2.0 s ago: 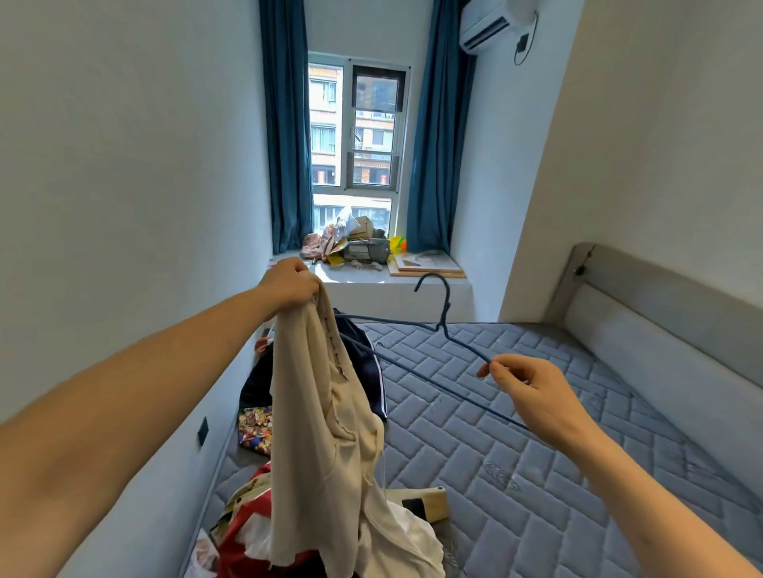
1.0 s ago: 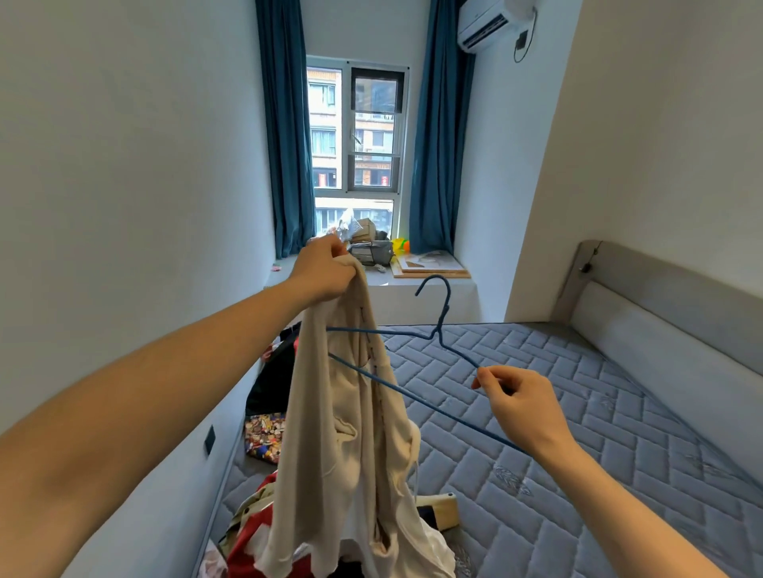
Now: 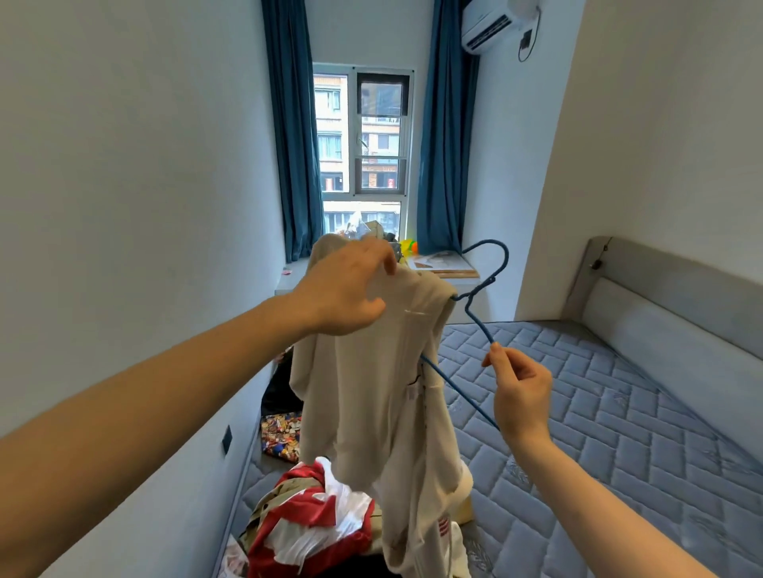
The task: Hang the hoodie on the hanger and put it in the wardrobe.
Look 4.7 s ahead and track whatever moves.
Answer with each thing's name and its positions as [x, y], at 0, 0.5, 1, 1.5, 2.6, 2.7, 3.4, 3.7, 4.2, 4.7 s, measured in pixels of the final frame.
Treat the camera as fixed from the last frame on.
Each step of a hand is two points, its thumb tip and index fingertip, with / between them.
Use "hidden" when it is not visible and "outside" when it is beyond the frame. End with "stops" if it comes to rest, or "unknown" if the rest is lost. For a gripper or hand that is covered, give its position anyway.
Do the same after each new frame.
cream hoodie with red stripes: [381, 393] [370, 423] [356, 438] [394, 442] [376, 429] [382, 437] [423, 330] [427, 344] [394, 375] [403, 378]
blue hanger: [463, 312] [458, 334] [447, 365] [463, 352] [447, 294] [433, 299] [401, 190] [399, 190] [406, 216] [415, 223]
left hand: [381, 301]/[393, 274] [416, 311]/[411, 313] [388, 273]/[394, 291] [401, 336]/[409, 346] [373, 273]/[347, 278] [360, 281]/[336, 291] [331, 215]/[324, 235] [318, 210]/[320, 228] [326, 219]/[319, 241] [345, 234]/[325, 251]
right hand: [494, 344]/[482, 370] [493, 363]/[483, 387] [478, 396]/[472, 426] [491, 384]/[483, 415] [495, 426]/[482, 421] [516, 382]/[502, 381] [466, 171]/[445, 168] [451, 358]/[424, 318] [484, 266]/[483, 268] [473, 208]/[464, 235]

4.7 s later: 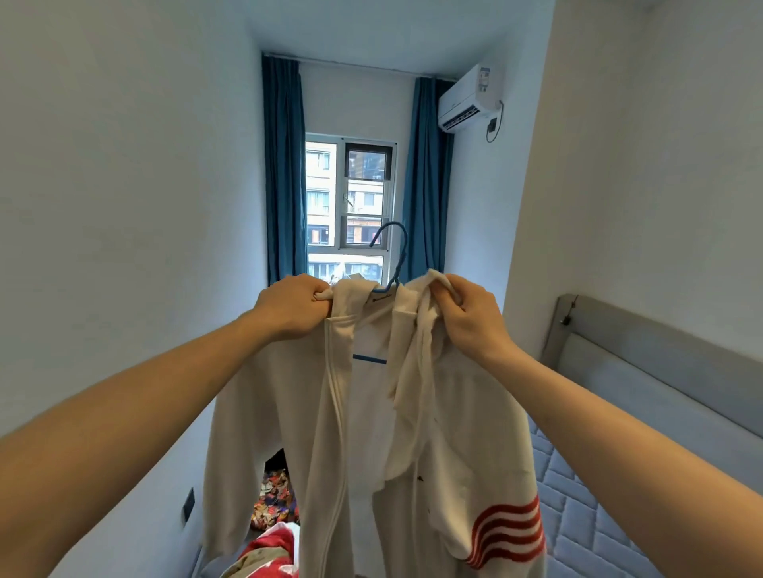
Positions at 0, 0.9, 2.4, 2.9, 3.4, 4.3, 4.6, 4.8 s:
cream hoodie with red stripes: [376, 429] [375, 445] [417, 428] [426, 466] [490, 461] outside outside outside
blue hanger: [389, 288] [387, 293] [407, 300] [430, 335] [524, 337] outside outside outside
left hand: [328, 295]/[309, 311] [344, 303]/[328, 309] [396, 339]/[393, 333] [414, 388]/[398, 371] [507, 414]/[483, 396] outside outside outside
right hand: [436, 278]/[429, 300] [447, 341]/[450, 357] [458, 349]/[465, 364] [488, 379]/[515, 406] [589, 394]/[608, 424] outside outside unknown

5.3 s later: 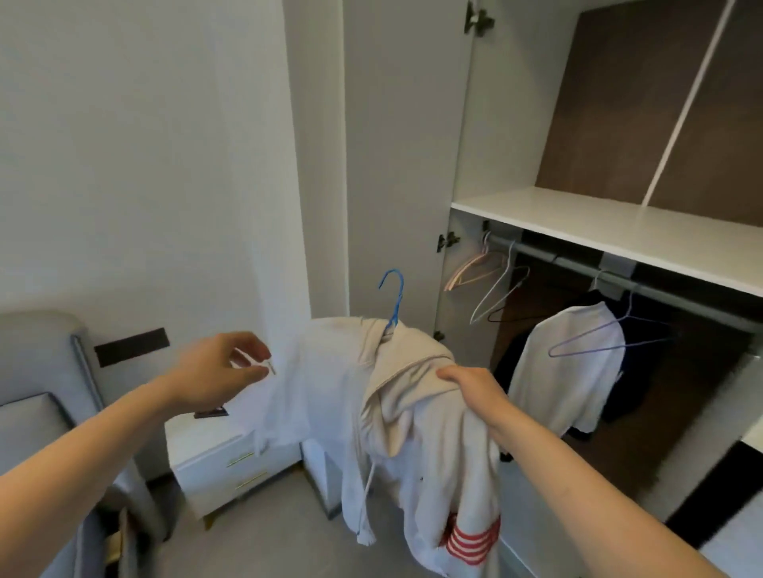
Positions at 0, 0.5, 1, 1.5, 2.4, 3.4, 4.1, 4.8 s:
cream hoodie with red stripes: [387, 423] [475, 424] [525, 429] [564, 417] [543, 383] [560, 401] stops
blue hanger: [395, 317] [523, 308] [623, 327] [613, 286] [609, 286] [611, 289] [611, 289] hidden
purple hanger: [614, 334] [614, 334] [614, 334] [614, 334] [614, 334] [619, 291] [585, 308] [380, 393]
left hand: [267, 370]/[267, 360] [398, 309]/[400, 302] [451, 284]/[453, 279] [479, 280]/[482, 276] [502, 264]/[505, 261] [495, 275]/[496, 273] [493, 303]/[497, 298] [316, 437]/[318, 430]
right hand: [435, 372]/[433, 381] [503, 348]/[502, 358] [580, 355]/[591, 366] [589, 321]/[595, 332] [578, 316]/[569, 330] [630, 332]/[629, 340] [598, 363]/[589, 366] [388, 427]/[383, 435]

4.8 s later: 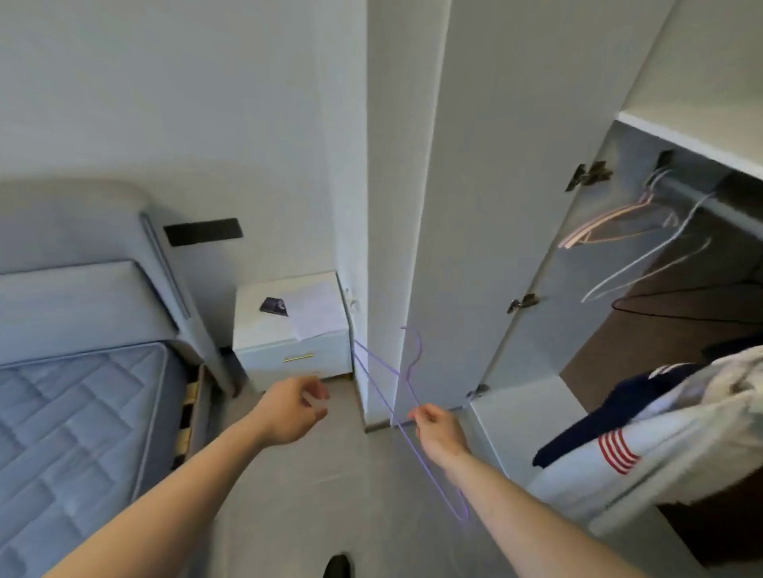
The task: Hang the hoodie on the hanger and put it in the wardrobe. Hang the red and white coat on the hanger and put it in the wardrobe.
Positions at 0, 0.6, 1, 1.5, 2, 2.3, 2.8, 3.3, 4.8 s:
purple hanger: [405, 399] outside hidden hidden hidden hidden hidden hidden hidden
left hand: [322, 412]/[326, 404] outside unknown
right hand: [418, 416]/[408, 426] outside unknown

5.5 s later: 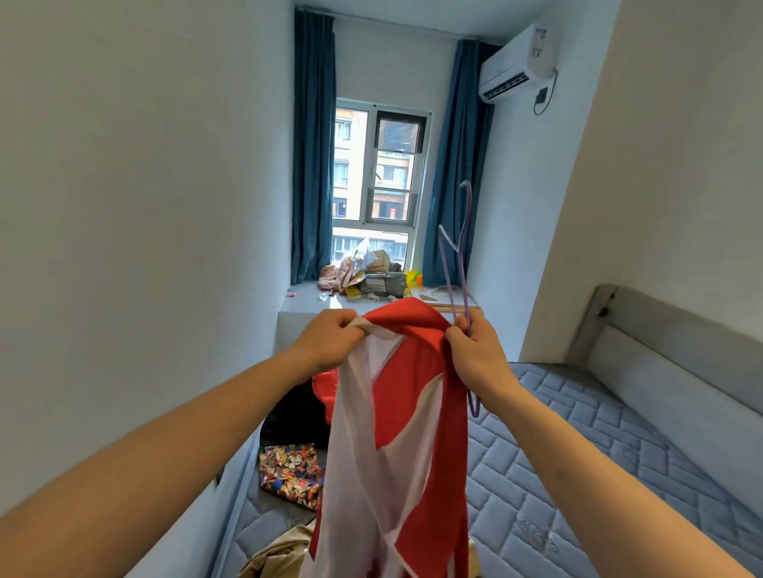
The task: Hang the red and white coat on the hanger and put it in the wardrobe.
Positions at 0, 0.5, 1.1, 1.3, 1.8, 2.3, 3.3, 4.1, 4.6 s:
purple hanger: [463, 286] [430, 412] [452, 281] [449, 276] [479, 325] [447, 307] [406, 353] [390, 338] [425, 338]
red and white coat: [393, 441] [361, 438] [388, 462] [392, 456] [379, 437] [356, 408] [247, 444] [312, 422] [326, 420]
left hand: [367, 326]/[356, 342] [384, 296]/[398, 304] [359, 415]/[355, 405] [357, 348]/[355, 348] [339, 336]/[327, 328] [327, 261]/[323, 271] [243, 298]/[231, 299] [343, 304]/[334, 312] [370, 283]/[379, 280]
right hand: [452, 330]/[463, 332] [382, 441]/[410, 429] [442, 330]/[459, 327] [450, 336]/[477, 329] [497, 371]/[518, 371] [476, 360]/[498, 362] [465, 377]/[459, 413] [425, 379]/[443, 422] [457, 374]/[474, 414]

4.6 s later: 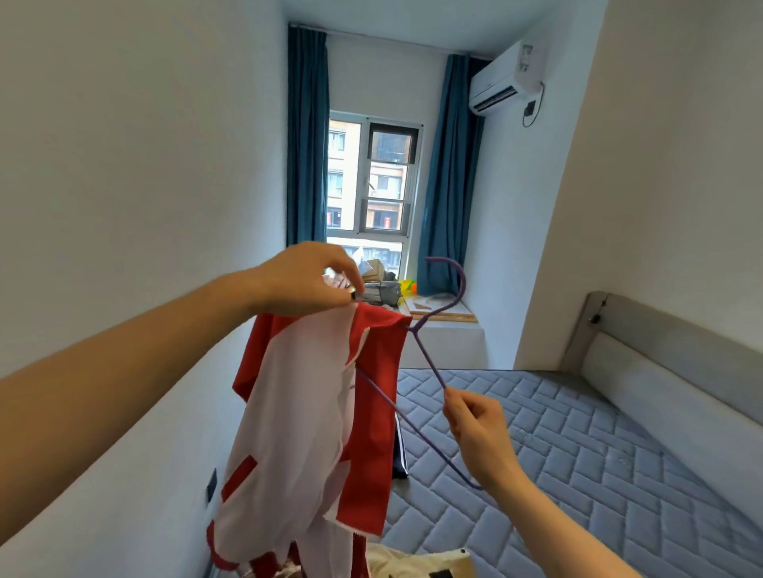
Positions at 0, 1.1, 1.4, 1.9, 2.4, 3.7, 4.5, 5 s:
purple hanger: [412, 352] [438, 331] [437, 331] [452, 275] [461, 277] [473, 266] [516, 279] [521, 296]
red and white coat: [316, 435] [372, 443] [410, 431] [413, 405] [421, 420] [424, 428] [447, 461] [474, 469]
left hand: [358, 298]/[367, 295] [378, 289]/[356, 302] [382, 295]/[363, 303] [390, 265]/[380, 279] [401, 273]/[391, 284] [418, 285]/[409, 298] [464, 315]/[456, 306] [510, 329]/[508, 338]
right hand: [444, 387]/[462, 427] [503, 408]/[498, 415] [549, 319]/[550, 328] [465, 362]/[461, 361] [535, 341]/[531, 367] [510, 346]/[511, 363] [571, 380]/[594, 421] [599, 394]/[618, 439]

